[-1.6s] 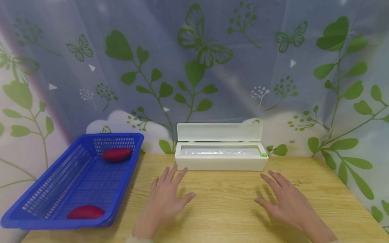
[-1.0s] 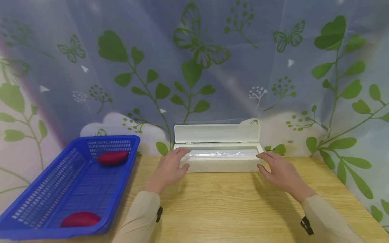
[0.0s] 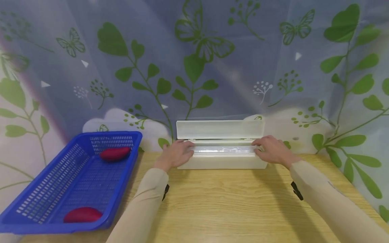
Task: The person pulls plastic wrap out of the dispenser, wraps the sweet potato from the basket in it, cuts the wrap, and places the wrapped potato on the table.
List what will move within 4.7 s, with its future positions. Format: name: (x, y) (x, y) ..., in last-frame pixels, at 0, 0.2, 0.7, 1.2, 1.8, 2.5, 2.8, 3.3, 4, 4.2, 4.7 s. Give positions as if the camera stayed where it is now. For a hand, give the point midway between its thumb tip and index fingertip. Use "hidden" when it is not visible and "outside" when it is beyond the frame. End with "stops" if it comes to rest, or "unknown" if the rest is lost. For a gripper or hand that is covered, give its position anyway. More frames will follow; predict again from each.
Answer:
clear plastic wrap sheet: (223, 150) (223, 150) (222, 148) (222, 149) (221, 147) (221, 145) (222, 145) (223, 142) (223, 137) (223, 136) (224, 134)
left hand: (194, 145) (193, 145) (193, 146) (192, 148) (189, 143) (188, 135) (186, 131) (186, 127) (183, 122) (183, 121) (182, 118)
right hand: (250, 146) (249, 148) (251, 145) (251, 145) (252, 142) (255, 137) (257, 133) (260, 129) (262, 122) (263, 121) (265, 116)

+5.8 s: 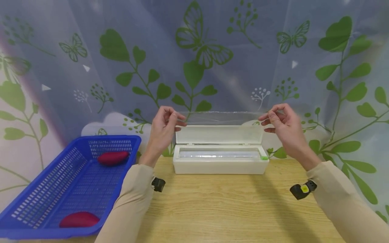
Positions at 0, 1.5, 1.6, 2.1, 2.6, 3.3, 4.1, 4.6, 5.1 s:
clear plastic wrap sheet: (221, 132) (222, 127) (222, 127) (224, 128) (225, 133) (227, 149) (224, 164) (223, 171) (224, 183)
left hand: (177, 115) (175, 107) (175, 107) (174, 108) (173, 118) (177, 136) (182, 147) (182, 156) (186, 180)
right hand: (265, 114) (275, 107) (276, 107) (282, 109) (287, 119) (287, 142) (277, 155) (275, 164) (270, 195)

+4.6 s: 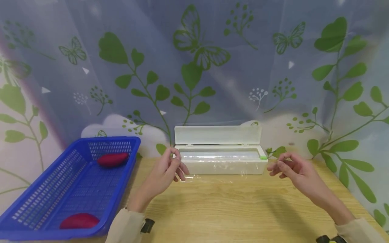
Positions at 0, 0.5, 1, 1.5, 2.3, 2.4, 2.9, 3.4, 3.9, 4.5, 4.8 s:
clear plastic wrap sheet: (222, 171) (223, 183) (221, 194) (222, 200) stops
left hand: (181, 157) (185, 181) (184, 200) (186, 213) (196, 192) (196, 189) (196, 177) (177, 155) (158, 141) (139, 140) (133, 139)
right hand: (273, 163) (269, 195) (270, 217) (269, 226) (257, 204) stops

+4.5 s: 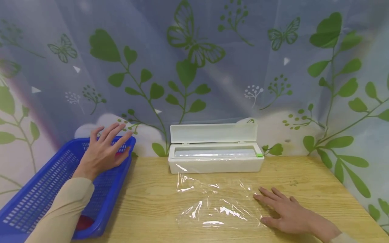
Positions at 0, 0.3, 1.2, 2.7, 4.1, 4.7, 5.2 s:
red sweet potato: (108, 159) (108, 159) (108, 159) (110, 160) (106, 143) (115, 136) (127, 132)
left hand: (134, 139) (128, 138) (126, 150) (119, 162) (113, 144) (122, 136) (135, 132)

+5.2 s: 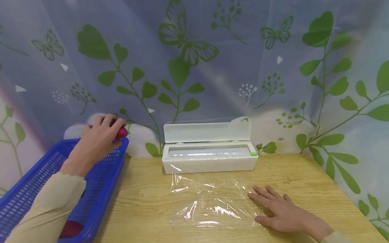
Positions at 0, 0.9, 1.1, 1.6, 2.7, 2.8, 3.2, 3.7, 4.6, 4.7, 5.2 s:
red sweet potato: (115, 133) (150, 144) (158, 150) (183, 167) (218, 187) (220, 187) (222, 190) (219, 195) (217, 199) stops
left hand: (127, 133) (159, 143) (166, 148) (187, 163) (218, 184) (219, 185) (221, 188) (215, 191) (206, 194) (197, 201) (176, 221)

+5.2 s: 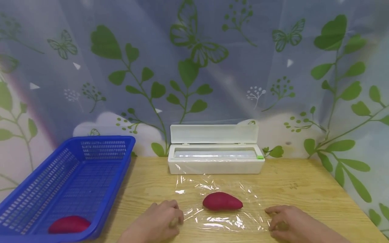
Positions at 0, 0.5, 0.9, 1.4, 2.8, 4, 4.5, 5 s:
red sweet potato: (222, 202) (222, 202) (222, 202) (222, 202) (226, 202) (222, 197) (221, 194) (222, 194)
clear plastic wrap sheet: (219, 201) (220, 196) (220, 193) (221, 189) (223, 189) (221, 187) stops
left hand: (181, 222) (180, 211) (180, 203) (185, 188) (216, 188) (213, 188) (211, 183) (211, 184)
right hand: (266, 228) (266, 219) (265, 210) (264, 195) (233, 185) (226, 188) (226, 187) (227, 193)

